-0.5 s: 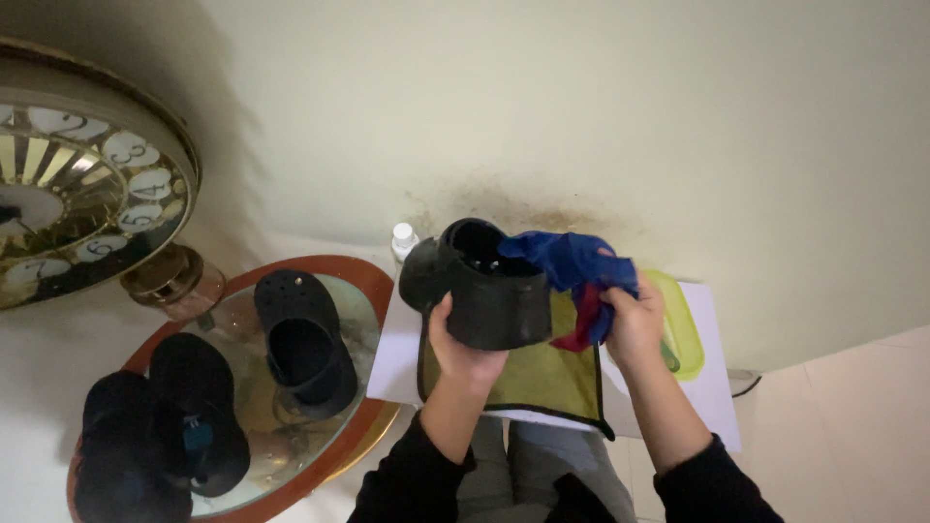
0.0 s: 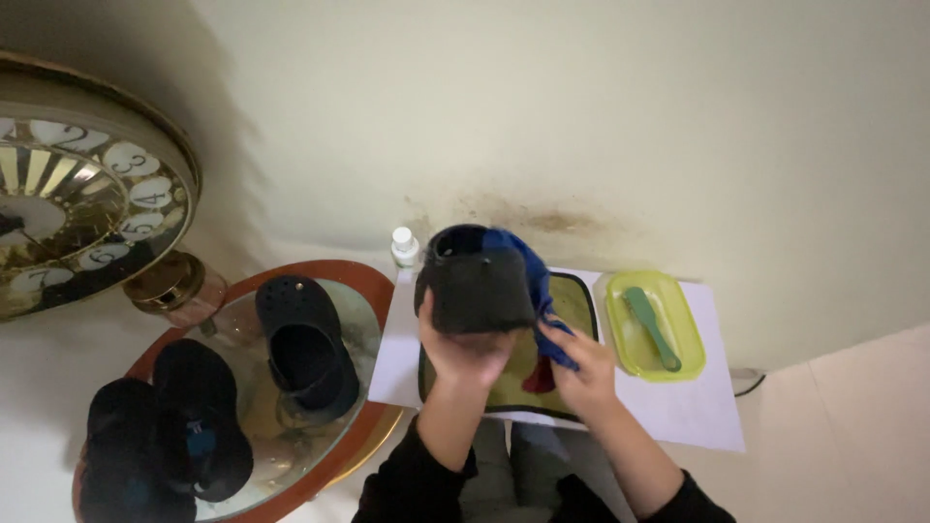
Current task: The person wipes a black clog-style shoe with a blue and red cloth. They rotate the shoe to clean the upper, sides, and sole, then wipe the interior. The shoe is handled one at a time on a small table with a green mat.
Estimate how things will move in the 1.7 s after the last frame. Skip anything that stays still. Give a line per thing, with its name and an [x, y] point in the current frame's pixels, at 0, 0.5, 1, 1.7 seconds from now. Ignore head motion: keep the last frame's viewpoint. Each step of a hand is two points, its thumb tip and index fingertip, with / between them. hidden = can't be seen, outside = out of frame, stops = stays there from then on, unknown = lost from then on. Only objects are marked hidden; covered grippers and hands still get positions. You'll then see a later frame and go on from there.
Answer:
black clog with charms: [472, 283] [481, 299] [468, 318] [444, 305]
blue and red cloth: [539, 309] [604, 282] [579, 397] [600, 364]
left hand: [431, 288]/[471, 272] [481, 300]/[522, 287] [447, 343]/[464, 326] [468, 369]/[452, 317]
right hand: [557, 352]/[548, 327] [600, 297]/[602, 261] [591, 406]/[566, 369] [622, 363]/[601, 333]

